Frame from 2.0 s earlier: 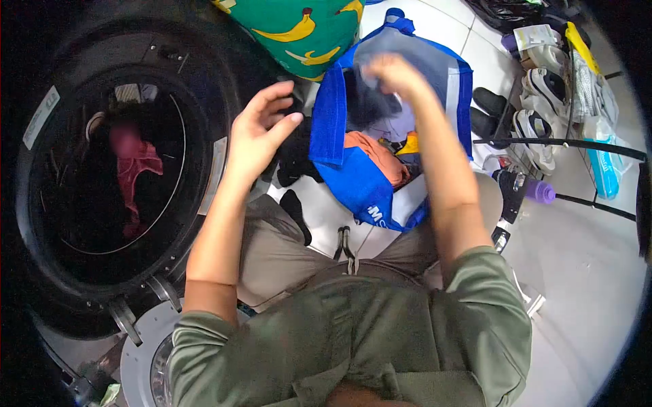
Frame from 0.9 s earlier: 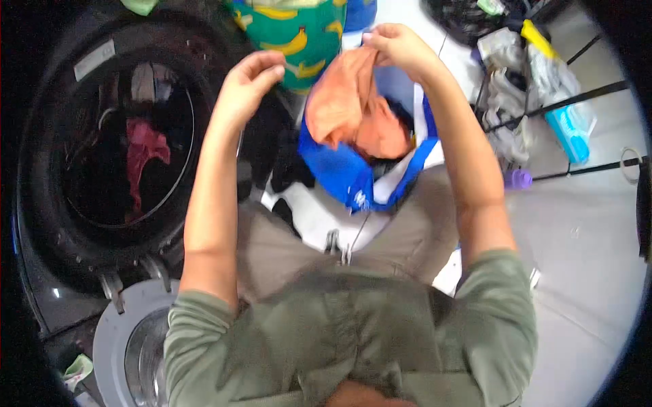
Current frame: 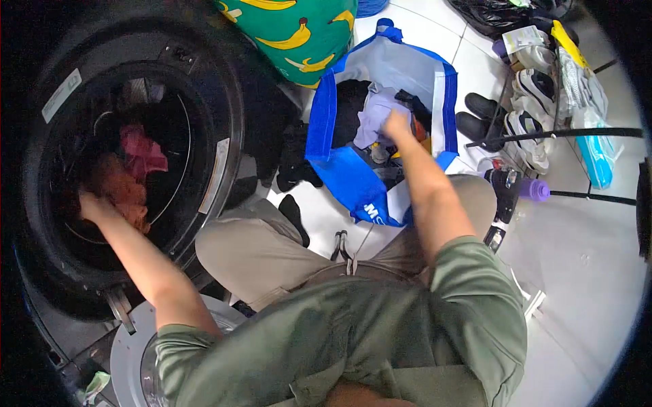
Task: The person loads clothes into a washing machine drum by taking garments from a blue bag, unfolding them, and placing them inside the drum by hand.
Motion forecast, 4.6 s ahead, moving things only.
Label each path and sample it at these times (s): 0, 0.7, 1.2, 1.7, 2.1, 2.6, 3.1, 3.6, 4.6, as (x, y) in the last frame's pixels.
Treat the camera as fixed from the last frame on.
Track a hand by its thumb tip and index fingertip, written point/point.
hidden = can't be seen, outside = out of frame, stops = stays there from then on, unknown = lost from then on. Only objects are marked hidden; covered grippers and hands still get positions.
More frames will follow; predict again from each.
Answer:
salmon pink garment: (120, 191) (123, 210) stops
lavender shirt: (379, 114) (297, 89) (216, 109) (258, 97) (138, 151) (136, 162) stops
brown-gray underwear: hidden hidden hidden (408, 132) hidden hidden hidden (396, 107) hidden
left hand: (83, 175)/(84, 174) (232, 46)/(252, 38) (97, 83)/(119, 57) (211, 126)/(206, 102) (108, 144)/(94, 158) (187, 105)/(170, 97) (190, 102)/(171, 93) (186, 115)/(163, 106) (187, 122)/(166, 117)
right hand: (384, 121)/(391, 116) (337, 8)/(335, 0) (308, 110)/(309, 91) (206, 163)/(200, 135) (383, 91)/(392, 82) (397, 100)/(406, 93) (388, 103)/(389, 92) (394, 131)/(393, 121) (297, 156)/(312, 108)

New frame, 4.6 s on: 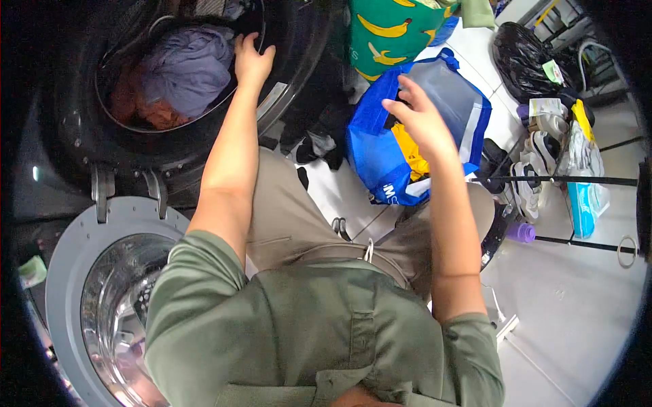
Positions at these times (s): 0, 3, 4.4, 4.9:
blue-gray underwear: hidden hidden (375, 144) (432, 102)
blue SM Store bag: (418, 127) hidden (408, 133) (411, 139)

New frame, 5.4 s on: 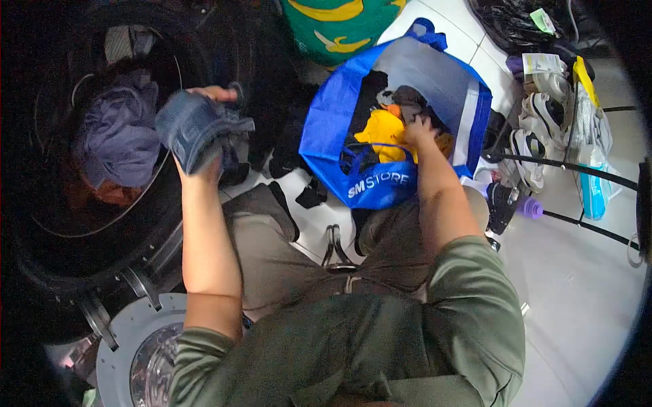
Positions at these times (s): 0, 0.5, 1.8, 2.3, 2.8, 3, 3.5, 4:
blue-gray underwear: (199, 127) (295, 117) hidden hidden hidden hidden hidden hidden
brown-gray underwear: (413, 104) (392, 94) hidden hidden hidden hidden hidden hidden
large black garment: (371, 90) hidden (468, 175) (497, 164) (413, 319) (242, 269) (70, 140) hidden
yellow garment: (387, 134) (387, 134) (387, 134) (387, 134) (387, 134) (387, 134) (402, 125) (420, 153)
left hand: (203, 102)/(209, 93) (282, 88)/(277, 51) (393, 109)/(364, 49) outside (301, 175)/(155, 70) (324, 153)/(249, 61) (70, 137)/(66, 140) (391, 142)/(384, 113)
right hand: (407, 118)/(409, 111) (426, 31)/(421, 56) (508, 15)/(488, 14) unknown

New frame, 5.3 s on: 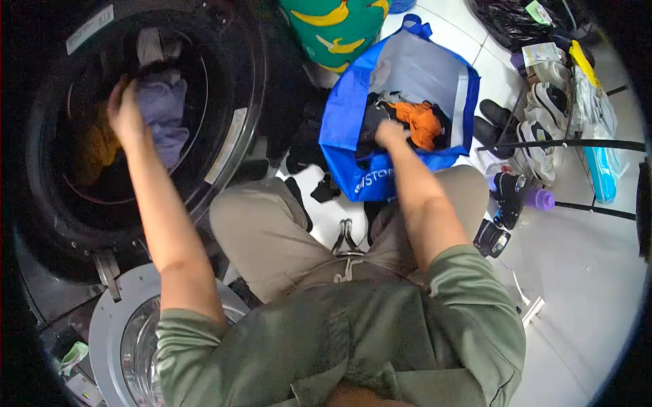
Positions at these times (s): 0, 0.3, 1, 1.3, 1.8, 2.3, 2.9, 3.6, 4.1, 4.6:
black underwear with lettered waistband: (375, 122) (372, 51) (217, 75) hidden hidden hidden hidden hidden hidden hidden
bright orange garment: (418, 122) (418, 122) (418, 122) (409, 115) (416, 78) (329, 70) (119, 128) (113, 146) stops
black shirt with white print: hidden hidden hidden (379, 121) (379, 121) (379, 121) (379, 121) (400, 89) (356, 90) (288, 99)
left hand: (133, 80)/(122, 79) (269, 66)/(271, 49) (138, 84)/(146, 78) (155, 77)/(148, 74) (365, 90)/(365, 81) (263, 50)/(270, 45) (105, 122)/(95, 128) (192, 60)/(186, 54) unknown
right hand: (379, 126)/(381, 120) (377, 64)/(377, 66) (397, 31)/(392, 35) (414, 109)/(418, 101) (434, 64)/(440, 68) outside (399, 129)/(409, 131) (418, 74)/(416, 77) unknown

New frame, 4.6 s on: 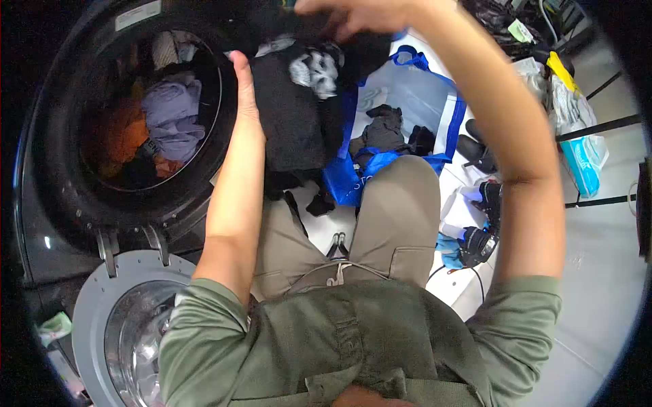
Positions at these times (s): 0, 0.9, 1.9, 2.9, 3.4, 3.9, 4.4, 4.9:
dark gray shirt: (381, 130) (359, 78) (182, 91) stops
dark navy underwear: hidden hidden hidden hidden hidden (385, 173) (390, 163) (401, 159)
blue SM Store bag: (395, 127) (395, 127) (395, 127) (388, 149) (385, 148) (377, 148) (379, 146) (378, 142)
left hand: (254, 52)/(266, 49) (334, 73)/(329, 61) (128, 93)/(119, 98) (322, 165)/(339, 151) (301, 186)/(305, 186) (288, 171)/(289, 174) (292, 160)/(293, 164) (296, 158)/(298, 162)
right hand: (299, 42)/(302, 48) outside (379, 110)/(380, 114) (380, 220)/(384, 220) (354, 150)/(357, 146) (377, 158)/(378, 160) (401, 145)/(407, 149) (402, 144)/(416, 136)

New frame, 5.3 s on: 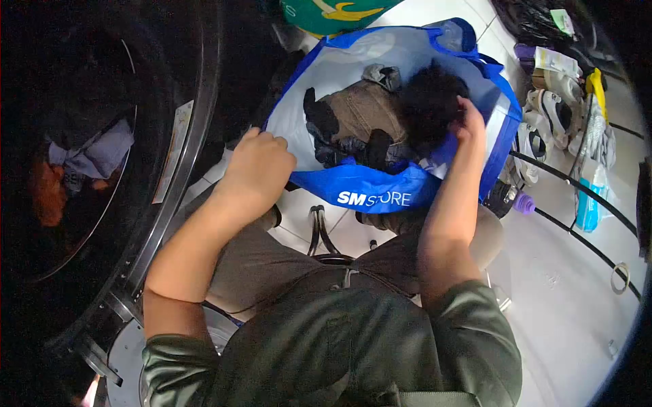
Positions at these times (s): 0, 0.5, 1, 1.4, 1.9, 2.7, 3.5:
charcoal black garment: (430, 104) (419, 137) (486, 238) hidden (339, 113) (78, 92) (78, 92)
dark navy underwear: (426, 152) (443, 151) (443, 151) (443, 151) (431, 137) (418, 122) hidden
blue SM Store bag: (389, 117) (384, 105) (395, 116) stops
left hand: (274, 169)/(280, 169) (279, 163)/(286, 155) (374, 164)/(348, 123) unknown
right hand: (457, 95)/(451, 97) (497, 90)/(486, 75) unknown

